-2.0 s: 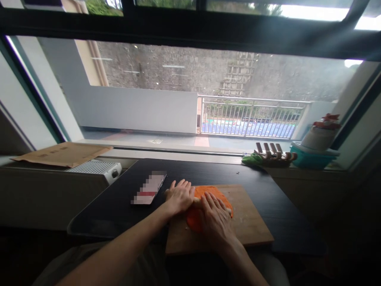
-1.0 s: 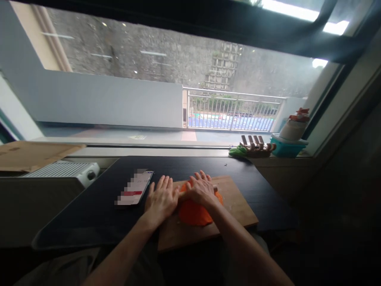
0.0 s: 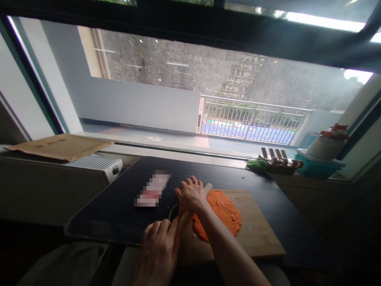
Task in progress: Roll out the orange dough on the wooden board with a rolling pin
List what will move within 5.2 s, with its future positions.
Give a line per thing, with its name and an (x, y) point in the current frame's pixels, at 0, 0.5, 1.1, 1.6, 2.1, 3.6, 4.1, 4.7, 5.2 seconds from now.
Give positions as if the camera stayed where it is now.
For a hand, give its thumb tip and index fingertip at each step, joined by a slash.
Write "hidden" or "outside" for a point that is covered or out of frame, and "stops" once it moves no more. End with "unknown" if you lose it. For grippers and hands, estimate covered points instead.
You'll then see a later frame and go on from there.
wooden rolling pin: (188, 214) (202, 237) (193, 233) (198, 234) (195, 234) (194, 217) (202, 231) (210, 204) (209, 222)
left hand: (179, 231)/(181, 224) (192, 262)/(197, 242) (178, 276)/(182, 250) (181, 269)/(183, 248) (170, 275)/(178, 252) (174, 212)/(177, 215) (188, 244)/(190, 221) (202, 180)/(197, 177) (197, 205)/(195, 195)
right hand: (176, 189)/(181, 188) (208, 214)/(207, 203) (180, 210)/(182, 197) (193, 213)/(192, 200) (187, 211)/(188, 198) (192, 192)/(195, 187) (209, 221)/(210, 206) (221, 196)/(220, 192) (218, 232)/(220, 213)

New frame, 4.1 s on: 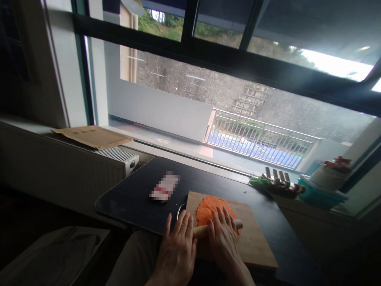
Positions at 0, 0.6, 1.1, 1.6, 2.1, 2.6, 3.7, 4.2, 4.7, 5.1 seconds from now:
wooden rolling pin: (205, 230) (213, 210) (211, 225) (211, 232) (215, 224) (212, 238) (213, 238) (206, 215) (214, 231) (227, 228)
left hand: (193, 239)/(196, 219) (209, 186)/(204, 183) (203, 206)/(202, 198) (200, 215)/(200, 205) (210, 202)/(205, 193) (200, 223)/(199, 210) (208, 240)/(210, 219) (211, 209)/(210, 198) (205, 218)/(204, 204) (236, 210)/(234, 201)
right hand: (212, 223)/(214, 211) (225, 204)/(223, 201) (220, 235)/(222, 219) (226, 254)/(222, 235) (232, 238)/(227, 223) (228, 261)/(224, 240) (233, 255)/(236, 235) (218, 200)/(217, 199) (229, 250)/(228, 231) (247, 254)/(243, 240)

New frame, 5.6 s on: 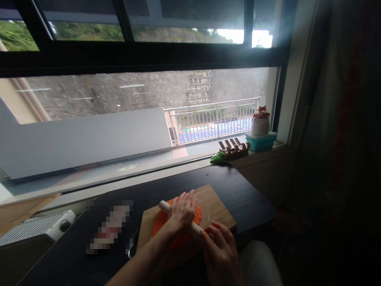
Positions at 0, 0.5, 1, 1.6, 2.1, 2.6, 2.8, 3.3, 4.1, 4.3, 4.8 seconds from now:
wooden rolling pin: (189, 225) (192, 220) (191, 220) (190, 207) (202, 199) stops
left hand: (193, 203)/(193, 192) (199, 193)/(197, 187) (196, 194)/(194, 187) (190, 236)/(194, 214) (195, 240)/(199, 216) (197, 244)/(202, 222) (195, 237)/(199, 219) (200, 242)/(203, 219) (192, 228)/(199, 217) (185, 217)/(192, 209) (188, 221)/(197, 218)
right hand: (210, 241)/(200, 233) (214, 232)/(207, 227) (211, 238)/(207, 227) (205, 208)/(205, 206) (209, 203)/(209, 203) stops

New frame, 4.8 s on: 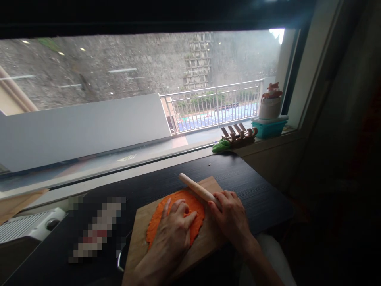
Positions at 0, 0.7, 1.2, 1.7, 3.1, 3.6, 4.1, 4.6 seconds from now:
wooden rolling pin: (205, 195) (204, 193) (179, 210) (179, 209) (182, 201) (179, 213) (174, 223) (186, 217)
left hand: (187, 222)/(198, 217) (173, 219)/(178, 206) (151, 207)/(161, 194) (161, 194)/(163, 201) (166, 190)/(165, 188) (161, 210)/(163, 203) (159, 229)/(160, 208) (177, 191)/(177, 184)
right hand: (212, 202)/(212, 199) (211, 202)/(210, 199) (197, 210)/(198, 210) (189, 187)/(190, 187) (185, 178)/(191, 174) (188, 197)/(190, 187) (188, 215)/(190, 198) (200, 229)/(198, 213)

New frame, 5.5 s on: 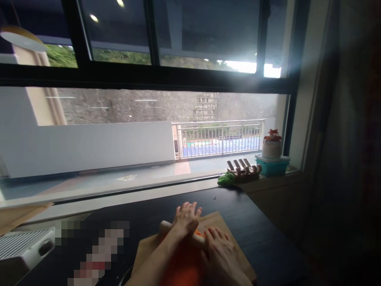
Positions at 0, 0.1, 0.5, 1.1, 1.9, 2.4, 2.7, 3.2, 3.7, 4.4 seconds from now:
wooden rolling pin: (194, 238) (193, 239) (189, 250) (192, 249) (196, 250) (203, 240) (195, 250) (206, 237) (181, 260) (201, 243)
left hand: (200, 210)/(197, 205) (199, 213)/(199, 209) (192, 227)/(194, 222) (191, 223)/(193, 216) (196, 215)/(193, 208) (209, 201)/(203, 197) (197, 215)/(194, 209) (214, 200)/(207, 195) (178, 231)/(180, 220) (200, 208)/(196, 203)
right hand: (207, 249)/(202, 234) (203, 251)/(202, 234) (191, 275)/(195, 252) (199, 274)/(196, 255) (215, 270)/(203, 256) (223, 257)/(214, 247) (212, 270)/(203, 257) (226, 256)/(220, 248) outside/(190, 271) (220, 260)/(212, 254)

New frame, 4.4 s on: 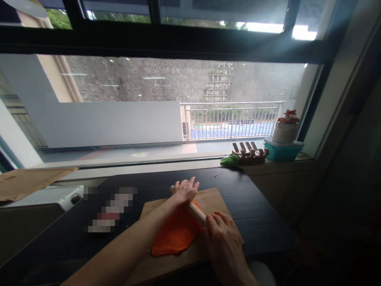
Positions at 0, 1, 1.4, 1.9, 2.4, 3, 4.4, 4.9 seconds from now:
wooden rolling pin: (195, 211) (192, 207) (184, 200) (189, 210) (186, 203) (187, 208) (189, 210) (187, 218)
left hand: (198, 183)/(196, 179) (188, 193)/(189, 196) (180, 185)/(180, 184) (183, 200)/(180, 190) (183, 187)/(180, 180) (184, 195)/(181, 186) (187, 192)/(185, 185) (188, 207)/(186, 195)
right hand: (210, 226)/(203, 220) (202, 188)/(202, 193) (194, 177)/(198, 180) (197, 193)/(202, 188) (196, 182)/(201, 181) (195, 189)/(201, 183) (197, 188)/(202, 183) (198, 204)/(201, 194)

